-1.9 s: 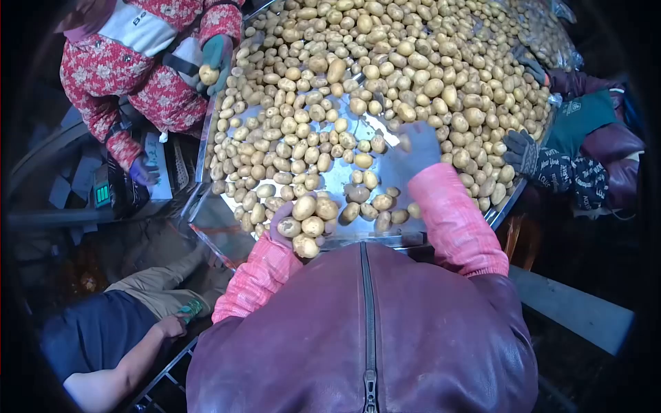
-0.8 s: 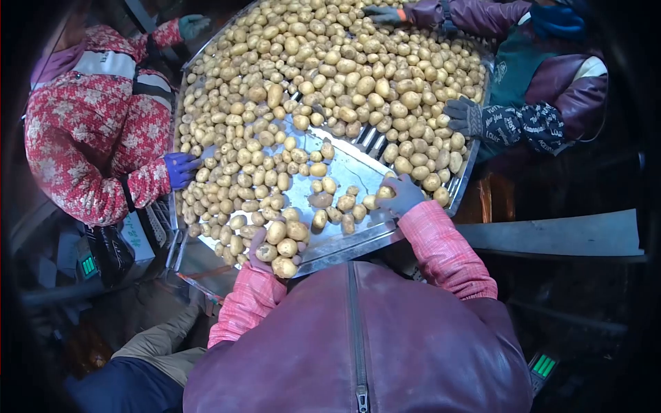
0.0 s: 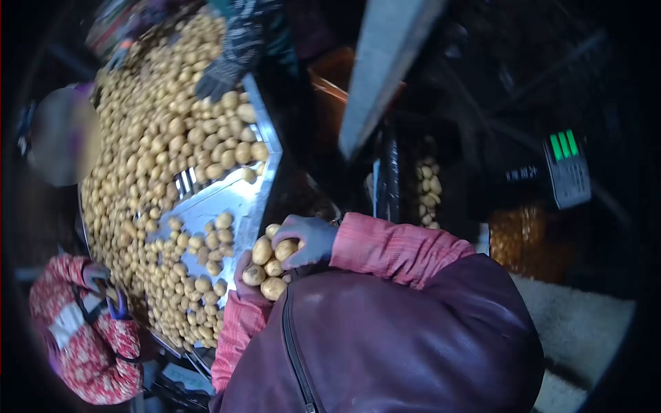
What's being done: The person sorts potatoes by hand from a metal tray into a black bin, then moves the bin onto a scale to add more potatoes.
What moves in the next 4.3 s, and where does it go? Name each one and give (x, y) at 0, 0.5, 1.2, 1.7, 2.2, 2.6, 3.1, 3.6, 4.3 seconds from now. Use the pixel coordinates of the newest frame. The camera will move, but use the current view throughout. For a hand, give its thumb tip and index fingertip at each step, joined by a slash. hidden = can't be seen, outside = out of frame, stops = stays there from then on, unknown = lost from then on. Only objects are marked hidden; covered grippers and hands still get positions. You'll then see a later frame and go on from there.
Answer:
handful of potatoes: (266, 264) (419, 184) hidden hidden hidden hidden hidden hidden hidden
left hand: (246, 250)/(274, 238) (387, 165)/(389, 164) (263, 332)/(261, 326) (282, 350)/(279, 345) (289, 350)/(288, 345) (289, 347)/(288, 343) (287, 336)/(284, 331) (251, 337)/(247, 330) (187, 290)/(165, 284)
right hand: (286, 267)/(276, 243) (427, 181)/(415, 179) (243, 211)/(238, 206) (238, 224)/(239, 214) (238, 226)/(241, 214) (234, 227)/(236, 214) (237, 222)/(233, 213) (234, 228)/(235, 216) (227, 222)/(228, 213)

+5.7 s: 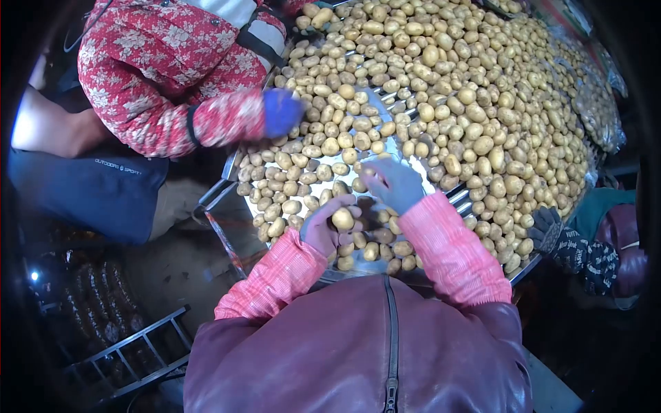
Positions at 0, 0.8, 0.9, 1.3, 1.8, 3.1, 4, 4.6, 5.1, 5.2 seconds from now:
handful of potatoes: (343, 219) (315, 224) (312, 223) (320, 219) (316, 218) (306, 232) (304, 241) (304, 253) stops
left hand: (335, 203)/(351, 200) (313, 205)/(329, 203) (309, 204)/(324, 202) (301, 197)/(326, 195) (306, 192)/(329, 184) (294, 211)/(320, 204) (291, 221)/(316, 215) (288, 229)/(315, 228) stops
right hand: (364, 181)/(364, 169) (334, 176)/(325, 162) (337, 179)/(329, 165) (341, 162)/(340, 148) (337, 157)/(341, 156) (312, 165)/(300, 146) (344, 185)/(331, 167) (329, 210)/(319, 186) (375, 190)/(380, 168) (363, 202)/(365, 180)

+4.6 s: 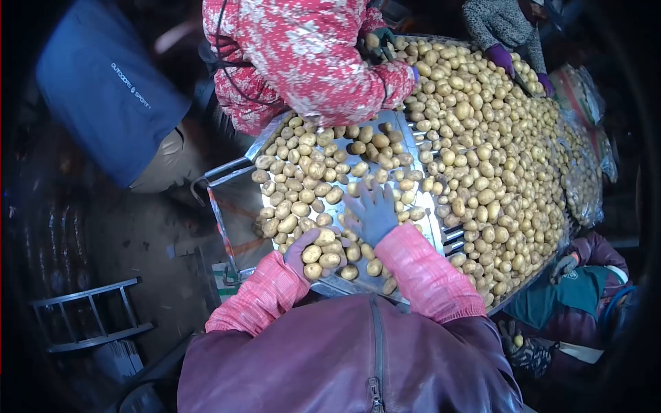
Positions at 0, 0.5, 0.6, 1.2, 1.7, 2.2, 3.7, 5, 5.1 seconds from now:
handful of potatoes: hidden hidden hidden hidden hidden hidden (447, 257) outside outside
left hand: (314, 227)/(338, 233) (314, 224)/(341, 232) (313, 224)/(340, 232) (317, 228)/(339, 232) (308, 219)/(335, 233) (315, 220)/(340, 234) (321, 221)/(344, 238) (436, 399)/(427, 396) (435, 391)/(436, 386)
right hand: (348, 219)/(345, 194) (394, 212)/(404, 193) (380, 220)/(388, 200) (326, 150)/(319, 140) (399, 188)/(395, 185) (421, 200)/(421, 182) (461, 250)/(452, 234) outside outside

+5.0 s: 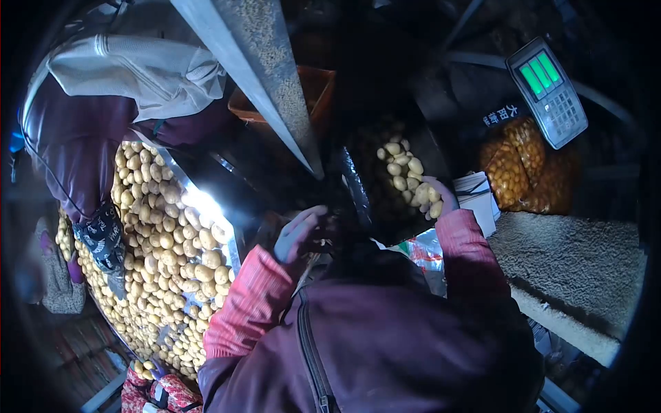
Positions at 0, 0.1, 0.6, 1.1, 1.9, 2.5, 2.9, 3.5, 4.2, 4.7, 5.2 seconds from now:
pair of potatoes: hidden hidden hidden hidden (383, 153) (381, 150) (378, 147) (222, 275) hidden hidden hidden
left hand: (311, 217)/(324, 208) (295, 236)/(297, 220) (272, 290)/(240, 274) (276, 289)/(240, 273) (274, 289)/(240, 274) (271, 288)/(239, 275) (274, 290)/(238, 275) (270, 295)/(238, 283) (261, 345)/(235, 342) (240, 346)/(226, 345) (236, 325)/(218, 319)
right hand: (433, 181)/(422, 180) (426, 181)/(418, 179) (381, 163)/(382, 159) (357, 155)/(358, 147) (385, 138)/(384, 137) (367, 168)/(367, 167) (387, 129)/(369, 131) (209, 265)/(206, 262) (222, 300)/(204, 294) stops

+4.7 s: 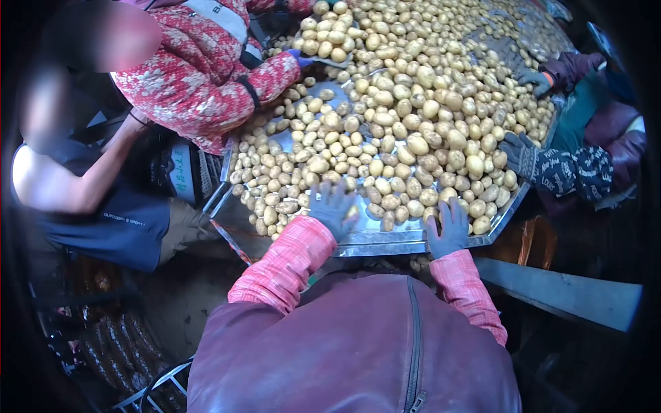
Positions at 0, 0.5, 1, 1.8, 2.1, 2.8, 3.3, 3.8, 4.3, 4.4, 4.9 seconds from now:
handful of potatoes: hidden hidden hidden (359, 235) (355, 223) (349, 216) (347, 214) (341, 217) (342, 223) (342, 216) (338, 215)
brownish potato: hidden hidden hidden (429, 189) (458, 204) hidden hidden hidden hidden hidden hidden
yellow potato: hidden hidden hidden (421, 194) (421, 194) (421, 194) (420, 199) (418, 207) (375, 194) (350, 201) (344, 199)
left hand: (355, 217)/(350, 194) (389, 222)/(393, 198) (368, 230)/(369, 214) (365, 212)/(377, 204) (353, 198)/(372, 198) (338, 184)/(371, 196) (327, 183)/(365, 198) (325, 186)/(365, 202) (335, 188)/(367, 191) stops
right hand: (431, 220)/(442, 204) (433, 219)/(443, 202) (416, 201)/(421, 186) (422, 196)/(433, 176) (456, 207)/(460, 194) (441, 201)/(441, 188) (412, 215)/(415, 200) (430, 238)/(435, 227) (380, 201)/(380, 186) (382, 179)/(381, 163) (400, 186)/(402, 168)

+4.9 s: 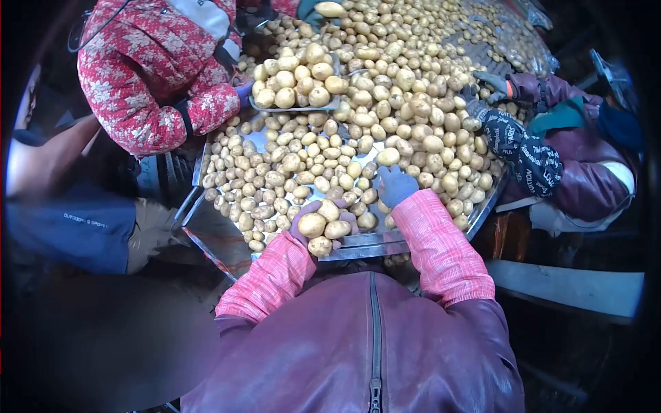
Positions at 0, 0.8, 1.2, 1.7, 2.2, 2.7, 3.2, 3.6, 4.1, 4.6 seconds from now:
handful of potatoes: (323, 227) (317, 228) (307, 225) (309, 225) (310, 225) (312, 227) (387, 293) (461, 343) hidden hidden
yellow potato: (328, 211) (317, 213) (306, 211) (307, 212) (308, 211) (310, 212) hidden hidden hidden hidden
yellow potato: hidden hidden hidden hidden hidden (396, 162) (419, 304) (449, 365) hidden hidden
left hand: (317, 200)/(347, 204) (302, 200)/(335, 198) (297, 203)/(326, 202) (293, 199)/(324, 196) (296, 198)/(331, 197) (298, 200)/(330, 199) (398, 277)/(400, 289) (478, 333)/(469, 343) (465, 324)/(462, 322) (407, 252)/(440, 238)
right hand: (378, 189)/(381, 171) (387, 176)/(385, 163) (420, 186)/(419, 182) (385, 171)/(391, 157) (372, 160)/(373, 139) (383, 173)/(396, 150) (413, 313)/(416, 291) (447, 368)/(453, 358) (435, 357)/(441, 355) (431, 330)/(446, 324)

